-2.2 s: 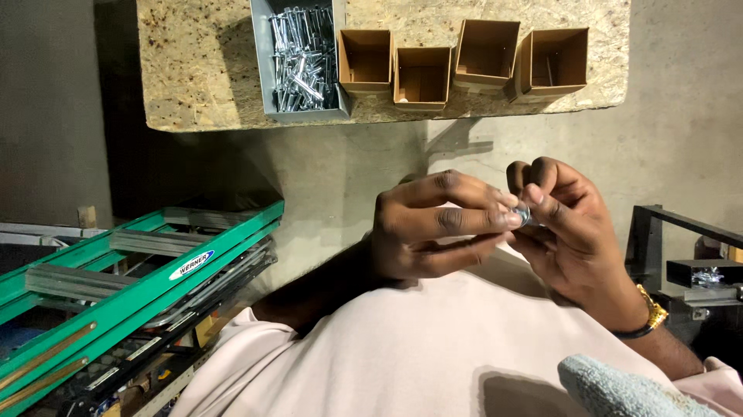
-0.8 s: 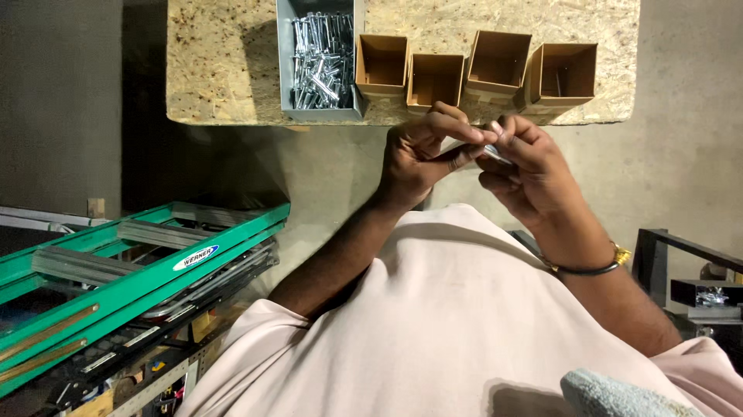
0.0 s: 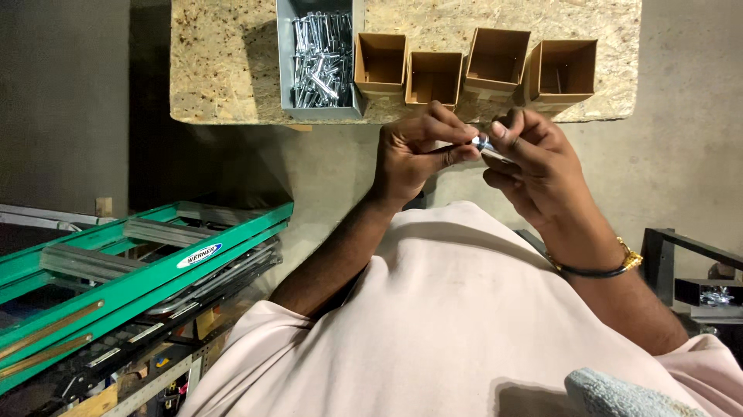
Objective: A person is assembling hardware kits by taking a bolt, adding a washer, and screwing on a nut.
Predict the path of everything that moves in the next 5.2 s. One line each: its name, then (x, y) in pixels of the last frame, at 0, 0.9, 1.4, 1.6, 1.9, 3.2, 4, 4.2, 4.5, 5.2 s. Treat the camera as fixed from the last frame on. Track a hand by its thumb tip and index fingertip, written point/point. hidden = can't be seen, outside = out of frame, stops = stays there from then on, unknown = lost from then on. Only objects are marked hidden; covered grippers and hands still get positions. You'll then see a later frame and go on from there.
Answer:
silver sleeved bolt with washer: (491, 148) (493, 165) (495, 166) (492, 174) (490, 179) (504, 172) (508, 155) (510, 153) (508, 148) (494, 151)
silver hex nut: (477, 141) (476, 160) (482, 162) (479, 171) (476, 178) (493, 169) (491, 153) (499, 145) (492, 142) (479, 150)
left hand: (479, 156)/(471, 138) (483, 177)/(473, 152) (482, 174)/(480, 158) (479, 184)/(476, 166) (481, 193)/(473, 179) (492, 189)/(490, 174) (468, 167)/(495, 112) (481, 156)/(490, 121) (505, 156)/(488, 140) (476, 162)/(491, 126)
right hand: (491, 129)/(507, 142) (489, 143)/(519, 158) (493, 146)/(515, 156) (489, 153)/(513, 163) (487, 160)/(506, 167) (499, 152)/(523, 164) (505, 133)/(539, 149) (506, 133)/(537, 148) (501, 128)/(539, 145) (497, 128)/(525, 141)

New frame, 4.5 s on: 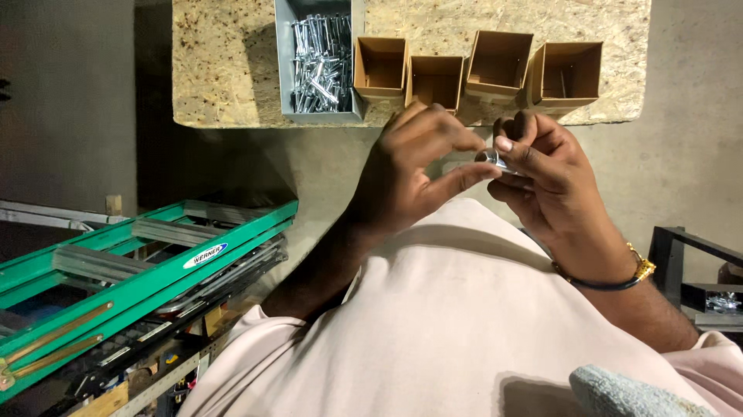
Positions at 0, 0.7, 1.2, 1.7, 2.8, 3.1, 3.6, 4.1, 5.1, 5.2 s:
silver sleeved bolt with washer: (502, 163) (489, 163) (463, 152) (421, 154) (432, 150) (427, 154) (442, 152) (425, 155) hidden hidden
small cardboard box of bolts: (568, 74) (568, 74) (568, 74) (568, 74) (568, 74) (568, 74) (568, 74) (568, 74) (594, 75) (594, 72)
left hand: (497, 174)/(481, 155) (468, 177)/(482, 142) (432, 149)/(446, 143) (400, 148)/(404, 172) (407, 139)/(417, 159) (418, 154)/(428, 147) (437, 158)/(429, 151) (431, 160)/(429, 159) (383, 81)/(368, 67) (373, 84)/(361, 77)
right hand: (495, 142)/(534, 159) (491, 141)/(520, 154) (453, 161)/(464, 157) (433, 164)/(430, 161) (443, 162)/(439, 148) (444, 148)/(444, 156) (458, 145)/(458, 150) (438, 158)/(441, 155) (583, 83)/(581, 83) (566, 96)/(583, 79)

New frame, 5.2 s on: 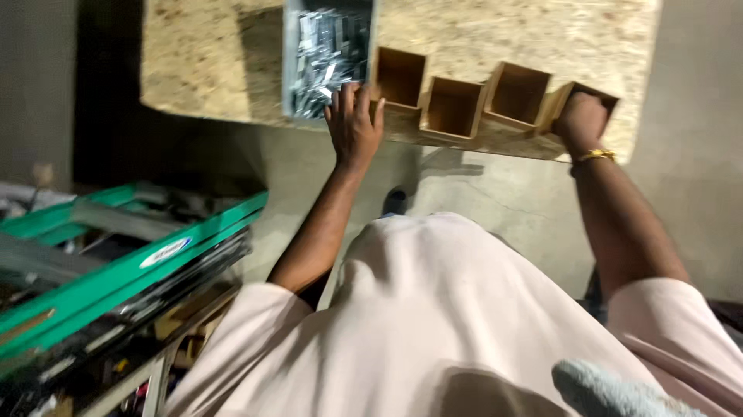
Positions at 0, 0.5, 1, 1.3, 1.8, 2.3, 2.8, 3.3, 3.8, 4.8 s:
silver bolt: hidden hidden (632, 188) (609, 233) (587, 212) (555, 212) (517, 216) (522, 231) (534, 222) (586, 236)
silver metal sleeve: hidden hidden hidden hidden (543, 116) (548, 190) (517, 213) (521, 230) (535, 215) (587, 239)
small cardboard box of sleeves: (517, 95) (517, 95) (517, 95) (514, 100) (544, 109) (525, 106) stops
left hand: (383, 99)/(371, 89) (434, 124)/(446, 119) (502, 107)/(502, 111) (492, 114)/(494, 110) (527, 114)/(542, 111) (539, 191)/(553, 160) (522, 231)/(549, 201) (542, 259)/(543, 239) (565, 248)/(556, 227) (439, 144)/(436, 154)
right hand: (552, 129)/(569, 115) (588, 87)/(595, 76) (647, 192)/(634, 189) (626, 223)/(608, 219) (586, 216)/(575, 192) (543, 221)/(534, 208) (534, 224)/(524, 231) (549, 223)/(542, 232) (549, 234)/(545, 245) (597, 230)/(581, 215)

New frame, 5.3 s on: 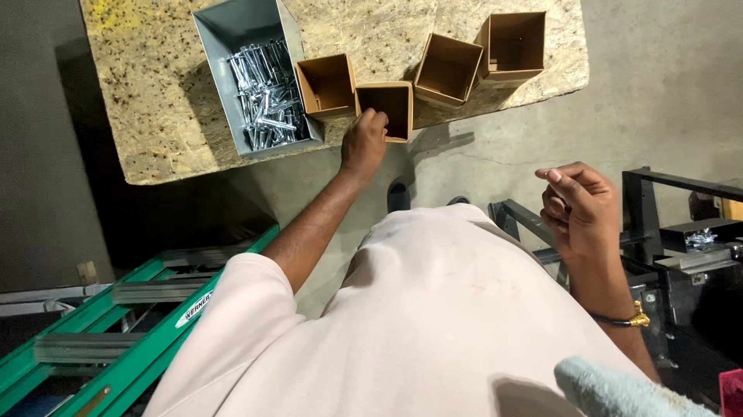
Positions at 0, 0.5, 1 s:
left hand: (377, 129)/(379, 131) (381, 114)/(385, 117) (383, 109)/(381, 111)

